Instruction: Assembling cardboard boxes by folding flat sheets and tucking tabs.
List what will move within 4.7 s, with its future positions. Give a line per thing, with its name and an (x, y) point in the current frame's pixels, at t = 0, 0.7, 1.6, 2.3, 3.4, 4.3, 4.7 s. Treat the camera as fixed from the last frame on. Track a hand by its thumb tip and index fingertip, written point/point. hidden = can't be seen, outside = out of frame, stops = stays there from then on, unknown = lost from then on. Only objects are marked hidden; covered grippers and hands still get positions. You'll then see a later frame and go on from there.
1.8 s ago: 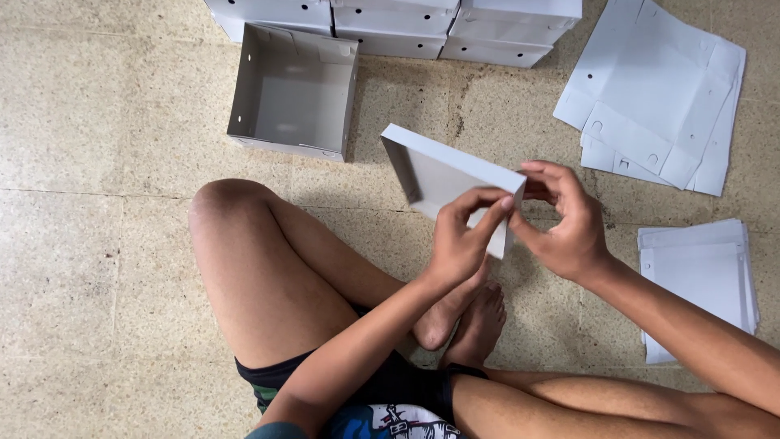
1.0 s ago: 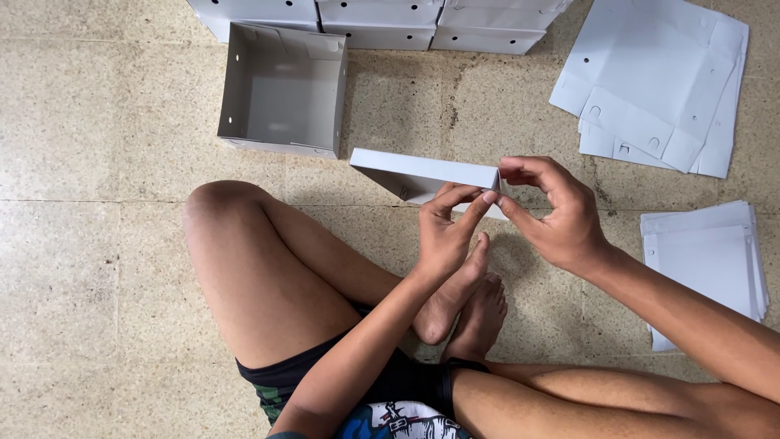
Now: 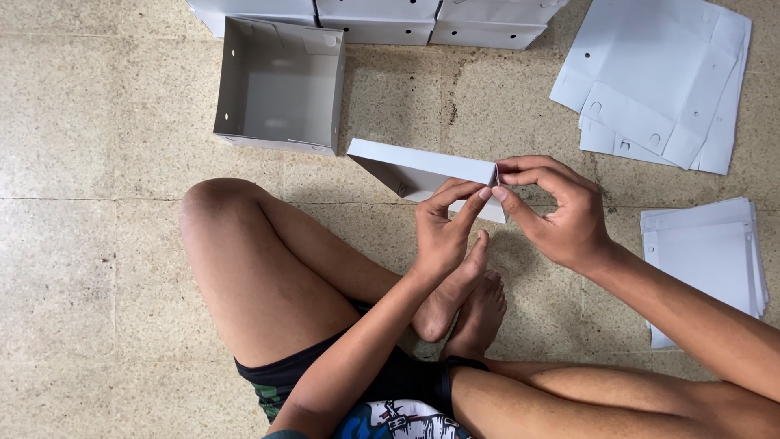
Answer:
white cardboard box lid: (424, 174) (423, 174) (421, 173) (417, 182) (429, 141) (427, 83) (430, 83)
left hand: (490, 194)/(492, 188) (492, 196)/(488, 190) (489, 195)/(487, 191) (489, 196)/(484, 189) (491, 194)/(492, 197) (385, 151)/(384, 143) (387, 143)/(385, 136)
right hand: (500, 188)/(505, 181) (505, 183)/(504, 177) (499, 191)/(501, 189) (503, 195)/(496, 189) (517, 205)/(511, 200) (482, 172)/(483, 136) (473, 143)/(472, 132)

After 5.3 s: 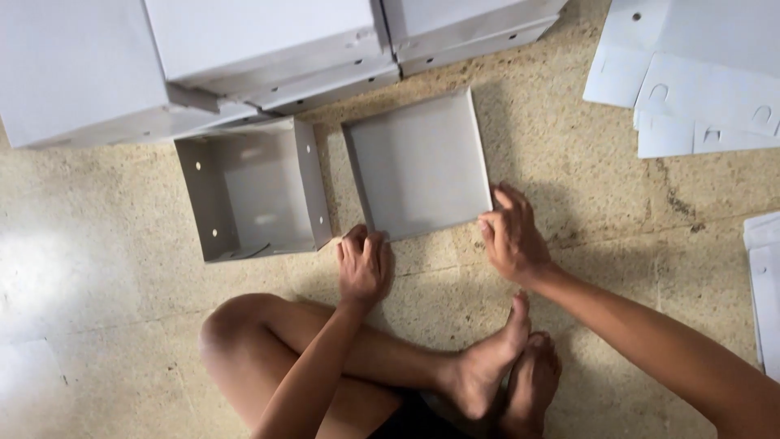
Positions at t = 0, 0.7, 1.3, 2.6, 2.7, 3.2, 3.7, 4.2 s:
white cardboard box lid: (417, 165) (414, 173) (410, 181) (408, 160) (414, 152) (534, 222) (542, 208) (569, 123)
cardboard box base with holes: (253, 190) (253, 190) (253, 190) (283, 178) (283, 180) (377, 215) (387, 201) (402, 192)
left hand: (389, 243)/(381, 238) (383, 247)/(370, 239) (377, 260)/(369, 255) (321, 274)/(319, 256) (318, 278)/(321, 259) (403, 321)/(413, 287) (353, 289)/(307, 268) (388, 280)/(331, 252)
right hand: (480, 219)/(483, 215) (472, 230)/(474, 225) (477, 223)/(479, 220) (457, 186)/(471, 172) (470, 166)/(482, 158) (574, 178)/(568, 148) (580, 187)/(566, 153) (622, 134)/(626, 84)

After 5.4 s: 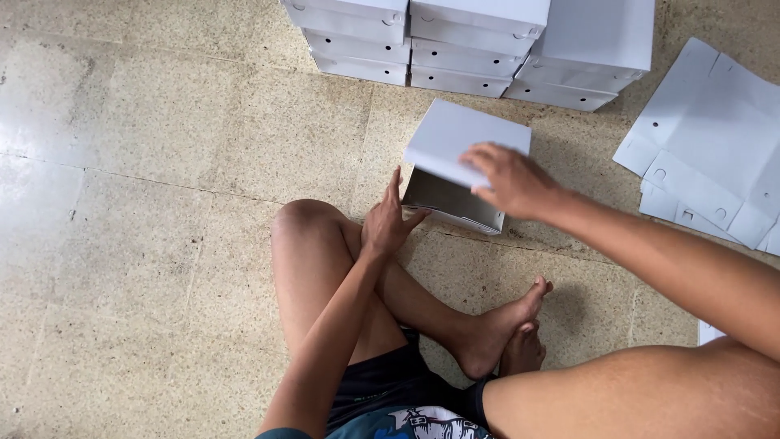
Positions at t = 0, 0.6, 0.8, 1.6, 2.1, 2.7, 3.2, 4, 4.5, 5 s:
white cardboard box lid: (469, 144) (465, 161) (460, 162) (470, 176) (468, 186) (462, 192) (469, 195) (494, 191) (492, 223) (508, 225)
cardboard box base with holes: (451, 204) (451, 214) (448, 218) (511, 189) (507, 206) (504, 209) (511, 210) (527, 194) (543, 227) (544, 235)
left hand: (428, 214)/(397, 170) (422, 216)/(408, 173) (416, 212)/(409, 174) (478, 254)/(447, 222) (485, 228)/(474, 184) (475, 240)/(469, 204) (488, 238)/(481, 204) (494, 227)/(480, 188) (485, 231)/(483, 170) (512, 256)/(507, 190)
right hand: (478, 186)/(465, 156) (506, 223)/(495, 192) (527, 237)/(519, 208) (556, 208)/(543, 165) (540, 228)/(516, 193) (528, 214)/(511, 186) (539, 211)/(520, 186) (539, 230)/(526, 217) (607, 242)/(577, 163) (544, 245)/(532, 204)

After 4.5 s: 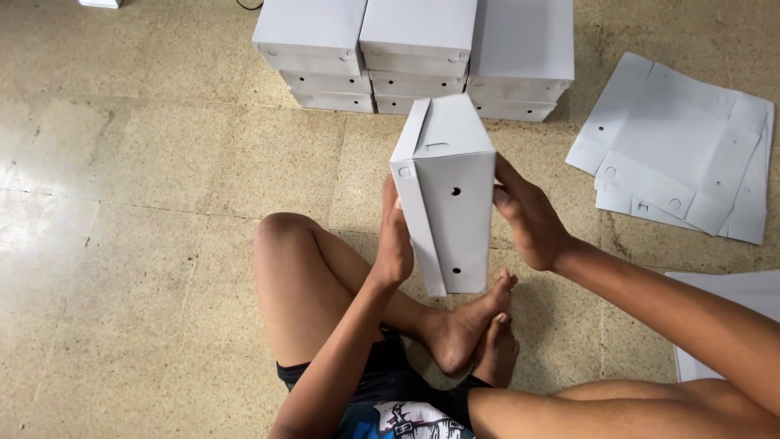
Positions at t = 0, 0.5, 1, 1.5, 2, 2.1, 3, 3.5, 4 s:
white cardboard box lid: (412, 195) (424, 195) (433, 242) (407, 50) (433, 136) (429, 156) (446, 119) (454, 148) (517, 115)
cardboard box base with holes: (455, 195) (454, 200) (472, 246) (460, 50) (477, 145) (470, 160) (494, 114) (520, 131) hidden
left hand: (402, 199)/(406, 157) (419, 213)/(421, 167) (436, 214)/(429, 215) (360, 117)/(383, 75) (410, 159)/(426, 127) (411, 164)/(420, 149) (382, 174)/(402, 129) (503, 254)/(474, 179) (405, 202)/(381, 174)
right hand: (498, 197)/(479, 144) (457, 210)/(447, 179) (454, 206)/(465, 236) (567, 112)/(485, 89) (532, 141)/(469, 128) (516, 143)/(468, 139) (581, 140)/(521, 110) (497, 181)/(511, 150) (562, 120)/(572, 111)

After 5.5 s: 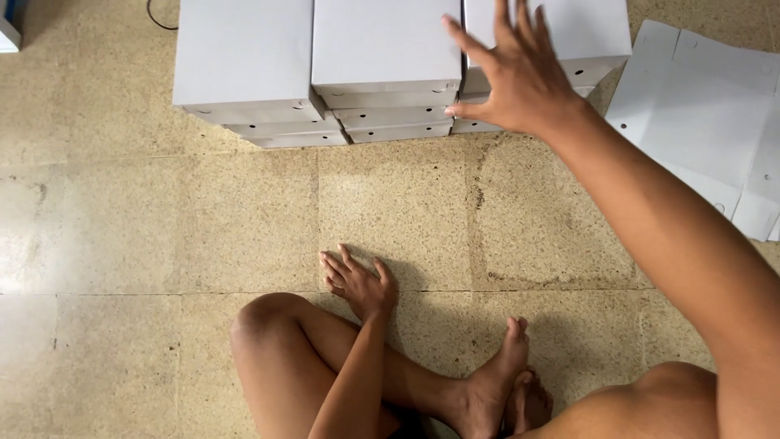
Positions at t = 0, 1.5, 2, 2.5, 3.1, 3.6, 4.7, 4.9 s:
flat die-cut cardboard sheet: (713, 122) (713, 122) (713, 122) (713, 122) (713, 122) (713, 122) (661, 134) (639, 134)
left hand: (377, 261)/(340, 246) (379, 265)/(341, 250) (379, 267)/(341, 252) (379, 265)/(341, 250) (380, 261)/(342, 246) (380, 271)/(357, 241) (603, 215)/(605, 178) (572, 195)/(601, 180)
right hand: (443, 108)/(442, 9) (343, 120)/(331, 68) (310, 99)/(301, 49) (315, 100)/(311, 42) (513, 244)/(501, 217) (609, 294)/(600, 265) (590, 396)/(626, 371) (595, 396)/(625, 370)

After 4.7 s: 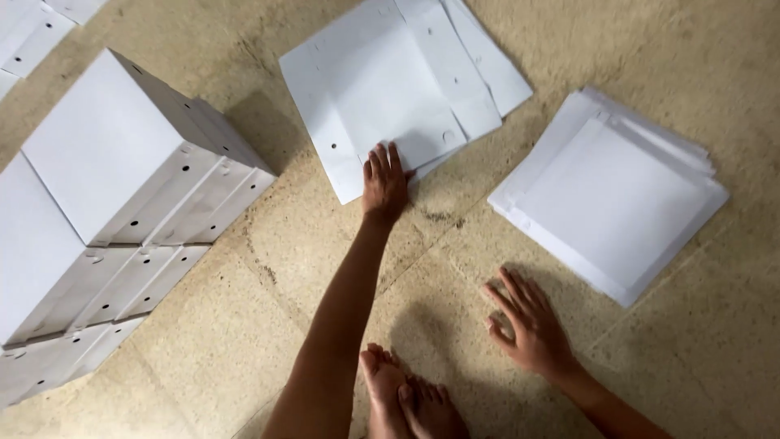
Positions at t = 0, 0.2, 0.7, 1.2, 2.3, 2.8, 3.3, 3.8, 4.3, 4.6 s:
flat die-cut cardboard sheet: (375, 95) (369, 103) (303, 105) (224, 392) (254, 315) (259, 316) (270, 299) (257, 314) (252, 315) (252, 309)
flat die-cut cardboard sheet: (461, 85) (461, 85) (461, 85) (461, 85) (459, 98) (464, 66) (396, 140) stops
left hand: (413, 169)/(388, 144) (390, 169)/(389, 146) (281, 141)/(281, 139) outside (308, 340)/(270, 337) (315, 335)/(281, 329) (329, 348)/(287, 329) (330, 354)/(315, 323) (331, 344)/(322, 316) (335, 343)/(325, 314)
right hand: (488, 321)/(489, 284) (489, 318)/(489, 284) (490, 303)/(480, 277) (460, 291)/(452, 268) (533, 121)/(538, 111) (488, 126)/(522, 133) (445, 288)/(458, 259) (362, 328)/(367, 310) (341, 293)/(329, 264) (345, 291)/(334, 260)

